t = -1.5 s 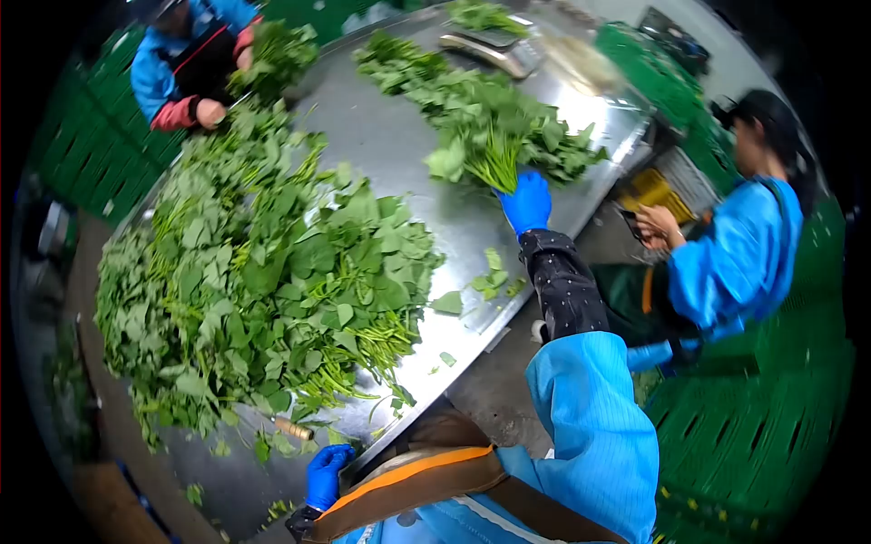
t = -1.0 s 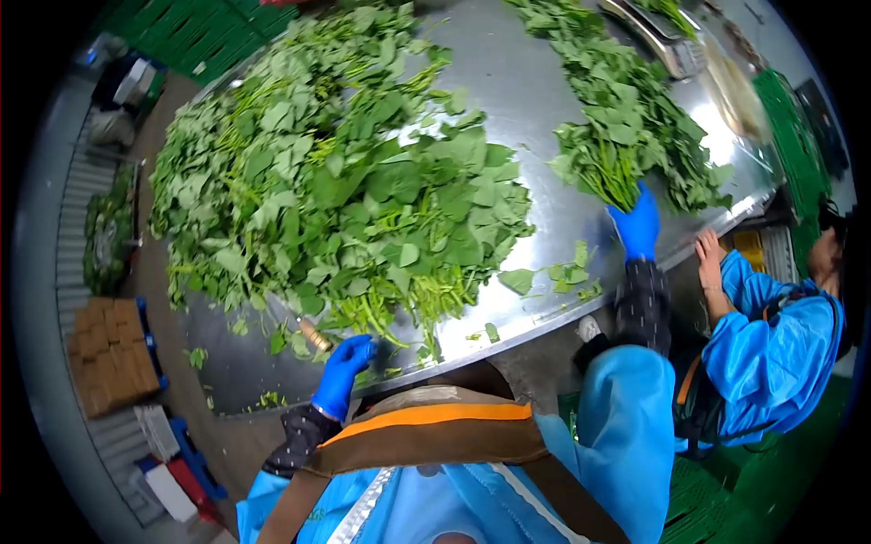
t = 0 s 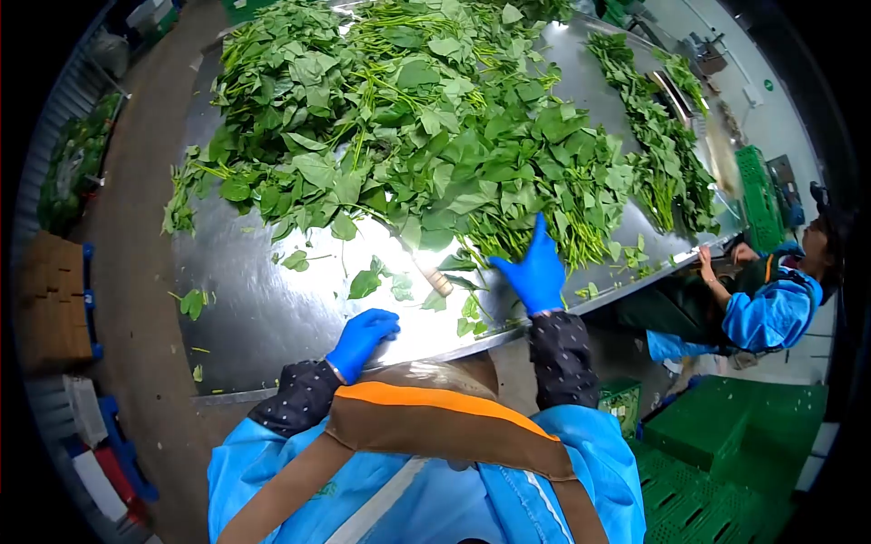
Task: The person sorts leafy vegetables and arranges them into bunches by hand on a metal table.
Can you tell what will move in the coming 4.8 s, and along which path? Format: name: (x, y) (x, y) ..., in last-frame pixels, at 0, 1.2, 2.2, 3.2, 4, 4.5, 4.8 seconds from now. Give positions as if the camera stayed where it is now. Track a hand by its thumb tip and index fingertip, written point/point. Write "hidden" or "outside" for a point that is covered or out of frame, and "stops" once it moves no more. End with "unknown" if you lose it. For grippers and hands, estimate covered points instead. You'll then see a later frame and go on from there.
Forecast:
large loose handful of leafy greens: (497, 197) (499, 124) (290, 256) (262, 257) stops
bunch of long-stemmed greens: hidden hidden (366, 231) (343, 239) (348, 235) (333, 242) (346, 216)
left hand: (389, 322)/(396, 321) (353, 352)/(369, 301) (290, 326)/(296, 321) (310, 305)/(309, 313) (299, 300)/(306, 307) (343, 294)/(343, 305) (329, 318)/(310, 312)
right hand: (496, 262)/(547, 214) (569, 263)/(530, 237) (372, 308)/(377, 300) (346, 295)/(346, 293) (348, 287)/(345, 290) (336, 312)/(347, 294) (345, 288)/(351, 267)

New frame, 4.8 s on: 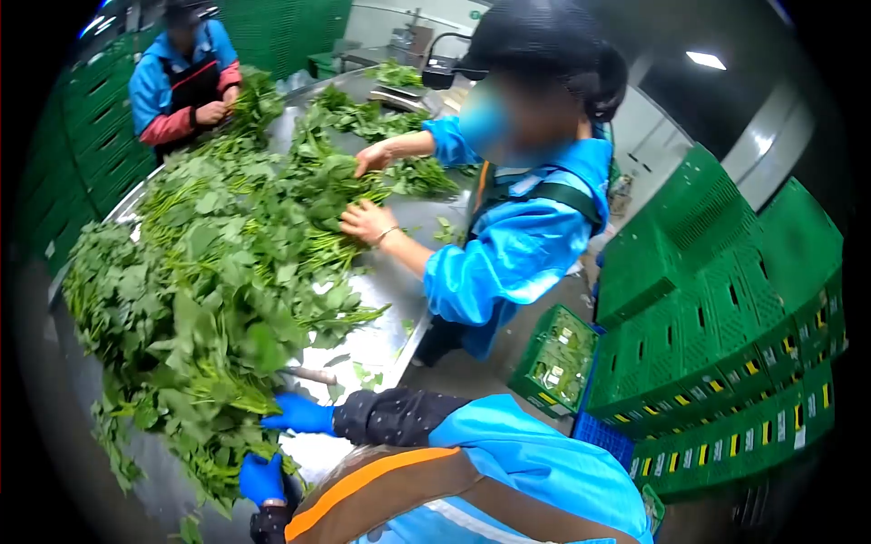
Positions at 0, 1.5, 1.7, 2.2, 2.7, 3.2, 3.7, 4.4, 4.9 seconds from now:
curved knife with wooden handle: (306, 373) (306, 373) (306, 373) (306, 373) (296, 370) (294, 387) (284, 418) (251, 379) (251, 379)
bunch of long-stemmed greens: (225, 374) (230, 372) (226, 442) (273, 450) (262, 455) (262, 470) (276, 473) (238, 423) (285, 431)
left hand: (279, 459)/(263, 465) (287, 495)/(288, 480) (300, 469)/(292, 431) (289, 454)/(288, 447) (263, 448)/(267, 441) (264, 450)/(268, 444) (274, 448)/(278, 443) (198, 411)/(202, 399) (290, 443)/(257, 420)
right hand: (263, 423)/(257, 407) (272, 425)/(262, 410) (310, 478)/(298, 469) (341, 144)/(332, 127) (305, 371)/(308, 364) (302, 403)/(295, 391) (278, 430)/(272, 424) (285, 455)/(245, 404) (315, 399)/(278, 398)

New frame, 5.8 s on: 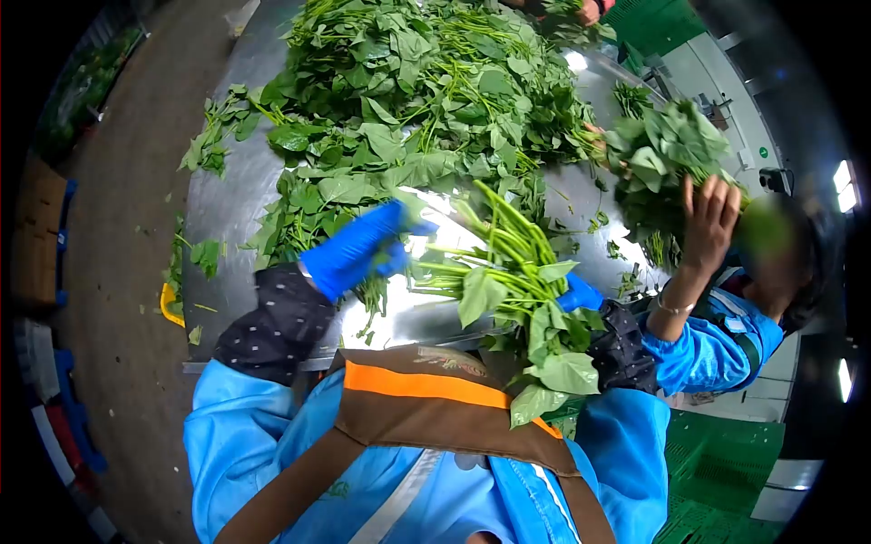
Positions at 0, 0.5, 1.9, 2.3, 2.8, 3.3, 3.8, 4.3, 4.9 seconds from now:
bunch of long-stemmed greens: (524, 299) (514, 308) (526, 301) (500, 316) (520, 312) (532, 321) (516, 317) (476, 238) (463, 252)
left hand: (403, 212)/(422, 214) (473, 282)/(471, 271) (433, 282)/(438, 283) (426, 293)/(431, 288) (379, 296)/(373, 229) (315, 232)/(316, 220) (402, 298)/(405, 272) (456, 299)/(458, 304) (440, 332)/(444, 305)
right hand: (542, 325)/(520, 291) (524, 328)/(509, 292) (550, 313)/(534, 266) (569, 243)/(559, 195) (572, 178)/(554, 145) (483, 232)/(474, 203) (511, 341)/(494, 307) (530, 201)/(535, 164) (454, 325)/(450, 311)

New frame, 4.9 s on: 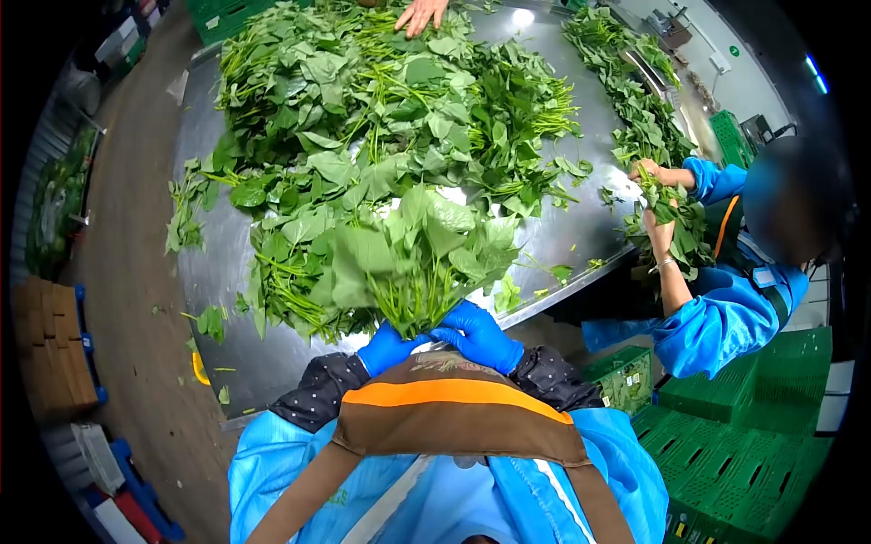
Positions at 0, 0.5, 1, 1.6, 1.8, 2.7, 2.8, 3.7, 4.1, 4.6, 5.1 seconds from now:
bunch of long-stemmed greens: (415, 265) (476, 319) (443, 175) (592, 6) (600, 40) (596, 33) stops
small sprig of leafy greens: hidden hidden hidden hidden hidden hidden (331, 213) (370, 196) (387, 219) (429, 155) hidden
left hand: (432, 338)/(430, 310) (415, 304)/(416, 293) (496, 286)/(487, 256) (472, 276)/(475, 299) (468, 275)/(474, 295) (464, 291)/(465, 301) (387, 310)/(386, 308) (377, 292)/(362, 277) (395, 293)/(390, 283) (402, 312)/(363, 268) (376, 312)/(400, 311)
right hand: (436, 333)/(430, 320) (454, 292)/(456, 266) (475, 230)/(484, 206) (607, 28)/(614, 23) (604, 57)/(610, 59) (541, 43)/(529, 38) (474, 140)/(457, 139) (399, 250)/(387, 231) (391, 280)/(389, 273) (421, 243)/(421, 233) (570, 94)/(568, 87)

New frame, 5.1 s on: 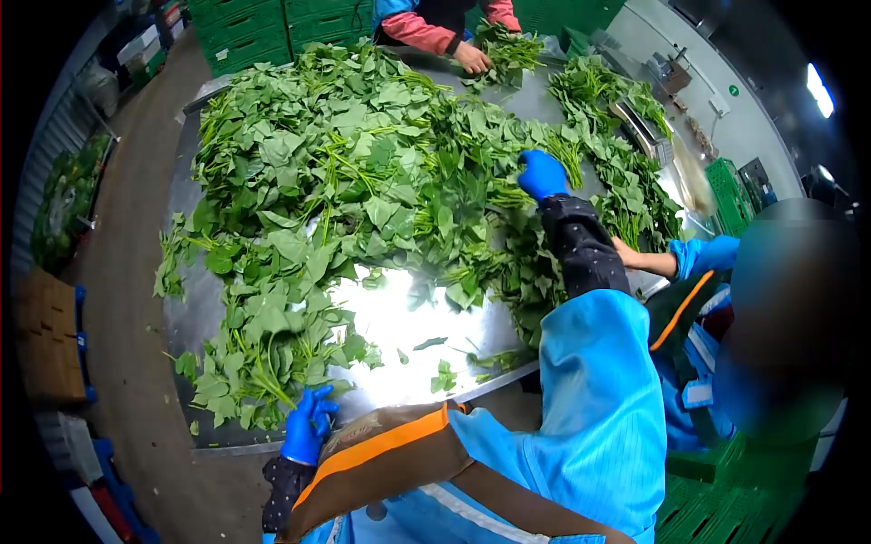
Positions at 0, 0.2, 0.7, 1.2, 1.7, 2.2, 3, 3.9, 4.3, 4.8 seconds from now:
bunch of long-stemmed greens: (483, 184) (483, 184) (486, 189) (499, 148) (391, 169) (294, 349) (289, 350) (276, 372) (289, 364) (288, 363)
left hand: (305, 390)/(329, 390) (306, 392)/(328, 392) (318, 390)/(337, 392) (314, 396)/(331, 396) (267, 383)/(286, 370) (252, 420)/(269, 418) (159, 403)/(163, 387) (315, 404)/(321, 387) (323, 397)/(333, 381) (331, 398)/(338, 380)
right hand: (522, 172)/(522, 163) (539, 190)/(536, 171) (527, 198)/(521, 192) (571, 148)/(566, 131) (396, 208)/(375, 217) (322, 379)/(313, 383) (318, 371)/(310, 381) (311, 396)/(311, 399) (329, 378)/(341, 378) (335, 412)/(346, 408)

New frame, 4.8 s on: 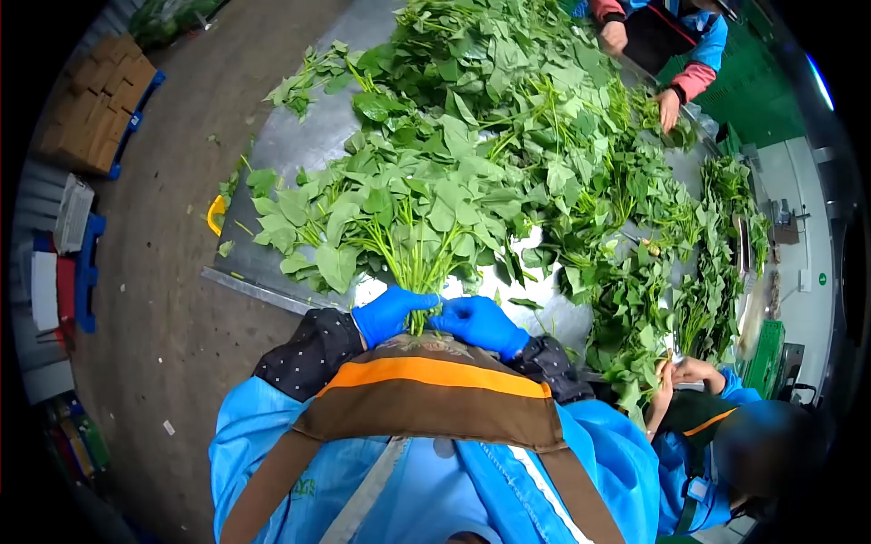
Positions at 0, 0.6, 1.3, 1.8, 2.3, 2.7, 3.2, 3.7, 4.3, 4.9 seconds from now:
curved knife with wooden handle: (646, 246) (646, 246) (645, 232) (652, 237) (553, 238) (441, 253) (499, 272) hidden hidden hidden
bunch of long-stemmed greens: (419, 242) (438, 211) (407, 282) (387, 283) (382, 294) (385, 301) (374, 299) (475, 194) (474, 207) (477, 219)
left hand: (432, 300)/(442, 287) (450, 374)/(470, 321) (434, 285)/(433, 261) (422, 284)/(421, 268) (413, 281)/(416, 265) (423, 285)/(424, 277) (386, 260)/(382, 226) (444, 257)/(489, 255) (437, 266)/(476, 252) (459, 274)/(463, 256)
right hand: (436, 317)/(444, 319) (457, 285)/(464, 256) (652, 216)/(653, 218) (654, 246)/(661, 247) (540, 250)/(544, 228) (440, 259)/(436, 247) (498, 281)/(499, 279) (560, 299)/(559, 290) (474, 272)/(484, 265) (479, 279)/(474, 264)

